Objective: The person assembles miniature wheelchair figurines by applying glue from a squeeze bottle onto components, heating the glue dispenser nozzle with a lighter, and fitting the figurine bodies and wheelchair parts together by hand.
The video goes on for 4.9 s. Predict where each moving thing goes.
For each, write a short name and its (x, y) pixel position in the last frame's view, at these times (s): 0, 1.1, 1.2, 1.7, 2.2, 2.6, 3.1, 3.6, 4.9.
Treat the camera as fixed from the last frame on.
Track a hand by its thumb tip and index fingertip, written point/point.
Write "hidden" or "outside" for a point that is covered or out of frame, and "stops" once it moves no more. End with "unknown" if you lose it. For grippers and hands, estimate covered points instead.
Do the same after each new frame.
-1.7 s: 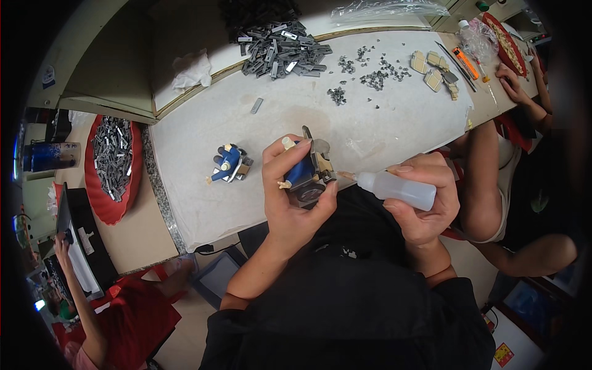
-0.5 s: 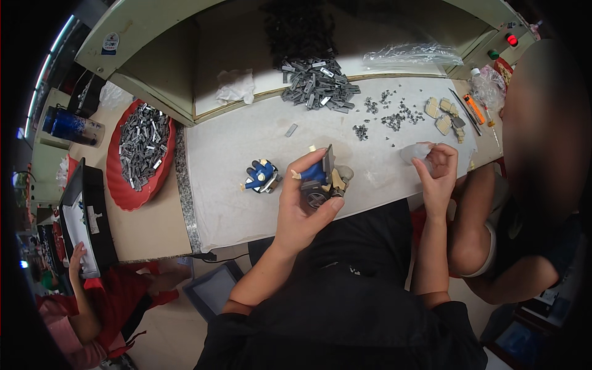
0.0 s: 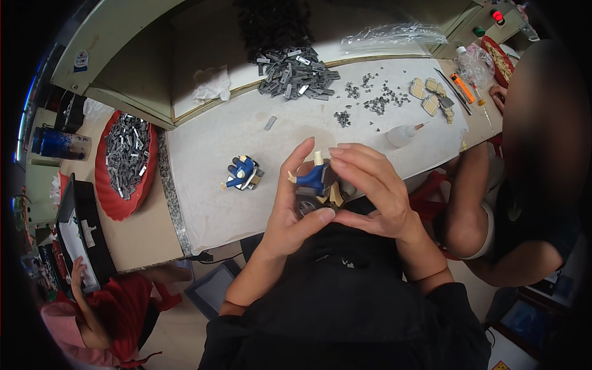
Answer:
blue-suited wheelchair figurine: (316, 188) (330, 206) (328, 205) (332, 208) (329, 208) (330, 189) (334, 191) (329, 192) (325, 193)
left hand: (332, 210)/(306, 141) (351, 232)/(333, 161) (354, 233)/(332, 161) (355, 231)/(337, 164) (353, 236)/(330, 164) (343, 221)/(307, 149) (338, 218)/(321, 151) (329, 212)/(324, 154) (315, 206)/(325, 157)
right hand: (337, 211)/(345, 158) (336, 216)/(347, 202) (335, 217)/(350, 199) (339, 213)/(345, 181) (343, 215)/(343, 180) (340, 207)/(342, 162) (332, 211)/(341, 165) (328, 206)/(331, 167) (327, 218)/(329, 185)

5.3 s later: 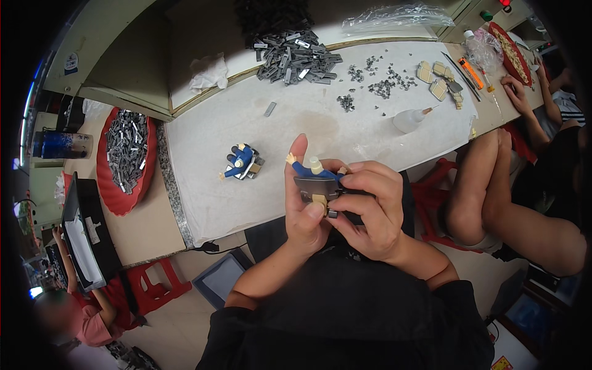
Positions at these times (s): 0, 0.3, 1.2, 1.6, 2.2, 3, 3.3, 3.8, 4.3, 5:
blue-suited wheelchair figurine: (319, 184) (316, 177) (326, 175) (321, 165) (319, 167) (325, 173) (326, 173) (321, 170) (323, 166) (327, 179)
left hand: (319, 206)/(299, 138) (312, 197)/(302, 137) (308, 188)/(326, 137) (315, 189)/(303, 133) (314, 190)/(302, 133) (341, 203)/(302, 150) (342, 199)/(308, 160) (326, 195)/(293, 147) (326, 188)/(298, 138) (344, 197)/(308, 164)
right hand: (329, 209)/(337, 200) (326, 203)/(333, 197) (335, 201)/(344, 187) (333, 199)/(347, 188) (334, 206)/(366, 185) (344, 198)/(356, 174) (343, 198)/(357, 176) (335, 200)/(354, 179) (338, 196)/(360, 183) (341, 200)/(373, 185)

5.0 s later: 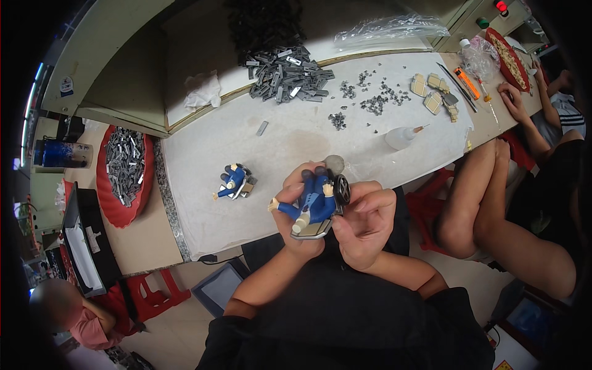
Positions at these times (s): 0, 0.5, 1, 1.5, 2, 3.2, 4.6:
blue-suited wheelchair figurine: (315, 202) (317, 194) (311, 175) (297, 185) (299, 188) (329, 170) (431, 154)
left hand: (332, 219)/(296, 188) (327, 216)/(296, 175) (312, 197)/(297, 154) (320, 203)/(273, 169) (321, 206)/(275, 170) (330, 189)/(318, 142) (309, 220)/(338, 158)
right hand: (330, 221)/(361, 206) (331, 215)/(359, 200) (331, 203)/(348, 192) (330, 210)/(332, 196) (332, 207)/(333, 197) (321, 204)/(331, 159) (387, 172)/(457, 116)

